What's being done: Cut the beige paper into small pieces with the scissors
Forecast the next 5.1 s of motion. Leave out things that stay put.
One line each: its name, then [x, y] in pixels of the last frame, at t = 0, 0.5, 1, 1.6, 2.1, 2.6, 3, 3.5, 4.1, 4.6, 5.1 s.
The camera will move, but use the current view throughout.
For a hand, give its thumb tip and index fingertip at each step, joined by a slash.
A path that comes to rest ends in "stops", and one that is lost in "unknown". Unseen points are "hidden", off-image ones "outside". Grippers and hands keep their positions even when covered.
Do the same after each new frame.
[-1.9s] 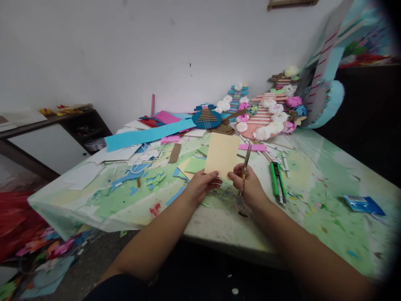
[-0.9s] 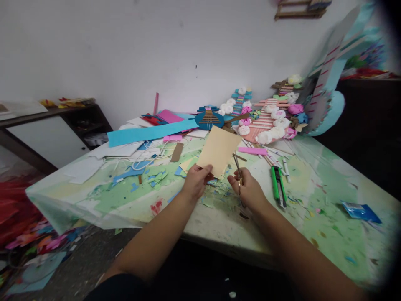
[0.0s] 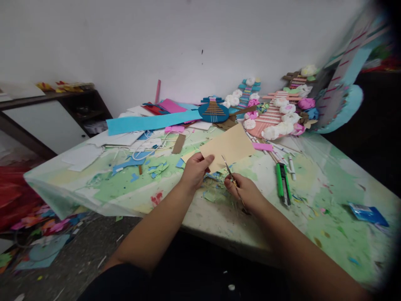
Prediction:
beige paper sheet: [227, 147] [228, 148] [230, 148] [228, 148] [229, 149] [230, 150] [237, 159] [237, 157] [237, 156] [227, 148] [230, 158]
gold-handled scissors: [232, 177] [231, 177] [232, 176] [231, 177] [232, 177] [231, 177] [234, 179] [234, 177] [234, 177] [240, 170] [255, 164]
left hand: [213, 156]/[213, 155] [214, 157]/[215, 155] [215, 157]/[215, 155] [216, 158]/[219, 155] [217, 159]/[219, 155] [218, 161]/[220, 157] [224, 168]/[227, 164] [225, 167]/[227, 164] [224, 166]/[225, 163] [218, 159]/[220, 156] [215, 157]/[221, 162]
right hand: [225, 181]/[226, 183] [225, 181]/[229, 186] [225, 181]/[231, 186] [225, 181]/[232, 187] [226, 183]/[232, 188] [225, 185]/[230, 187] [224, 184]/[226, 184] [225, 182]/[228, 183] [224, 183]/[228, 183] [225, 178]/[230, 175] [239, 171]/[246, 165]

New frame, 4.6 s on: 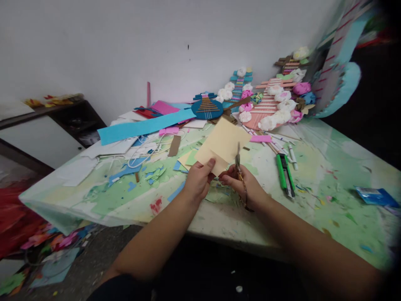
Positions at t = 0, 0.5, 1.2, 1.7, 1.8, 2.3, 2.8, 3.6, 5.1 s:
beige paper sheet: [222, 145] [227, 156] [202, 141] [198, 141] [197, 143] [207, 143] [207, 142] [205, 140] [206, 146]
gold-handled scissors: [238, 167] [254, 159] [239, 171] [238, 171] [235, 173] [233, 176] [233, 176] [232, 176] [229, 176]
left hand: [214, 159]/[216, 155] [211, 157]/[219, 161] [209, 156]/[210, 154] [206, 155]/[206, 151] [206, 155]/[207, 152] [214, 158]/[216, 156] [213, 158]/[216, 157] [212, 159]/[215, 159] [207, 154]/[211, 162]
right hand: [224, 178]/[229, 173] [238, 168]/[244, 161] [227, 178]/[232, 173] [227, 179]/[231, 175] [226, 182]/[228, 176] [223, 185]/[225, 178] [224, 182]/[224, 178] [222, 187]/[230, 180] [220, 184]/[233, 190]

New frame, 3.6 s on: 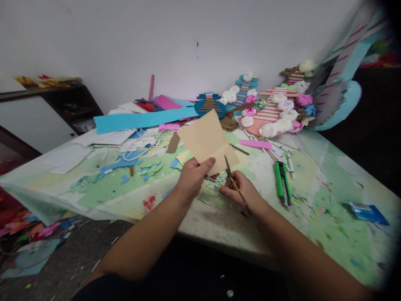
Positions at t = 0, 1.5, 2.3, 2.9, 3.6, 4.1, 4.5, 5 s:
beige paper sheet: [208, 140] [208, 146] [206, 148] [206, 148] [204, 142] [191, 145] [202, 144] [199, 140]
gold-handled scissors: [231, 179] [228, 179] [225, 176] [226, 176] [227, 177] [254, 164] [239, 170] [226, 180]
left hand: [213, 159]/[215, 160] [209, 154]/[212, 163] [204, 153]/[209, 158] [205, 155]/[209, 155] [212, 159]/[213, 154] [194, 157]/[191, 150] [199, 155]/[201, 155] [202, 156]/[205, 156]
right hand: [220, 189]/[228, 183] [218, 186]/[231, 194] [217, 186]/[231, 194] [218, 185]/[231, 192] [218, 185]/[232, 193] [246, 164]/[241, 172] [229, 174]/[233, 181] [218, 187]/[228, 188]

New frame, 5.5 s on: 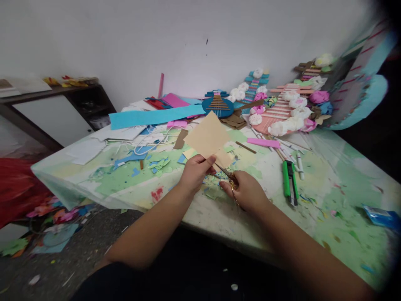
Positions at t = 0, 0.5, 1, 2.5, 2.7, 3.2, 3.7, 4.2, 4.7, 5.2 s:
beige paper sheet: [209, 138] [208, 140] [209, 136] [212, 135] [213, 135] [213, 135] [212, 135] [219, 136] [215, 133] [215, 133]
left hand: [215, 157]/[215, 162] [215, 159]/[214, 167] [211, 154]/[212, 163] [210, 156]/[208, 168] [209, 156]/[207, 169] [209, 156]/[206, 168] [209, 156]/[205, 167] [214, 159]/[210, 171] [210, 157]/[208, 170] [210, 157]/[207, 170]
right hand: [223, 182]/[232, 185] [223, 182]/[236, 188] [222, 183]/[236, 189] [221, 185]/[233, 192] stops

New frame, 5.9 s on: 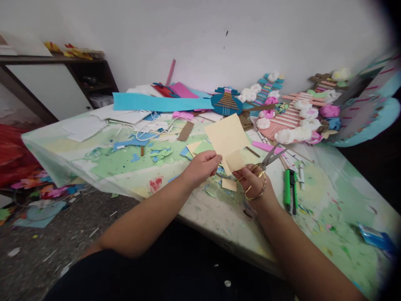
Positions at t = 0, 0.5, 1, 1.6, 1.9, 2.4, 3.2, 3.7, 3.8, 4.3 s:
beige paper sheet: [227, 137] [222, 135] [225, 157] stops
gold-handled scissors: [261, 167] [270, 167] [266, 167] [255, 172] [273, 182] stops
small beige paper piece: [235, 161] [238, 167] [233, 171] [223, 170] [226, 176] [231, 172] stops
left hand: [222, 157]/[217, 167] [218, 155]/[211, 164] [229, 165]/[225, 167] [225, 165]/[225, 164] [231, 171]/[229, 172] [233, 169]/[234, 170] [236, 174]/[237, 174] [237, 173]/[237, 174] [237, 174]/[237, 175] [234, 171]/[235, 176]
right hand: [243, 169]/[246, 171] [247, 169]/[253, 169] [238, 173]/[244, 173] [246, 175]/[245, 170] [232, 184]/[224, 178] [235, 171]/[235, 175] [237, 171]/[237, 173] [238, 171]/[238, 174] stops

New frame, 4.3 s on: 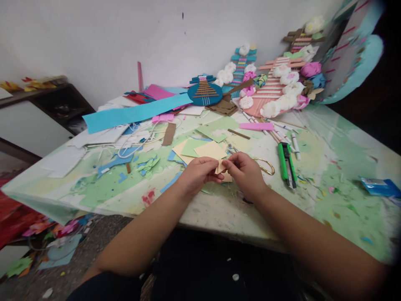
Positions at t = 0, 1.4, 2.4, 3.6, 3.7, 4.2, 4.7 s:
gold-handled scissors: [261, 165] [261, 165] [261, 165] [247, 165] [247, 164] [247, 147] [244, 147]
small beige paper piece: [220, 166] [221, 168] [224, 166] [211, 168] stops
left hand: [220, 163]/[223, 168] [229, 169]/[225, 175] [224, 172]/[222, 178] [215, 156]/[211, 160] [215, 157]/[212, 157] [207, 150]/[206, 152] [210, 151]/[209, 152]
right hand: [224, 162]/[228, 165] [225, 164]/[231, 164] [228, 159]/[235, 157] [242, 164]/[252, 156] [245, 166]/[254, 161] [246, 156]/[250, 154] [235, 155]/[235, 161]

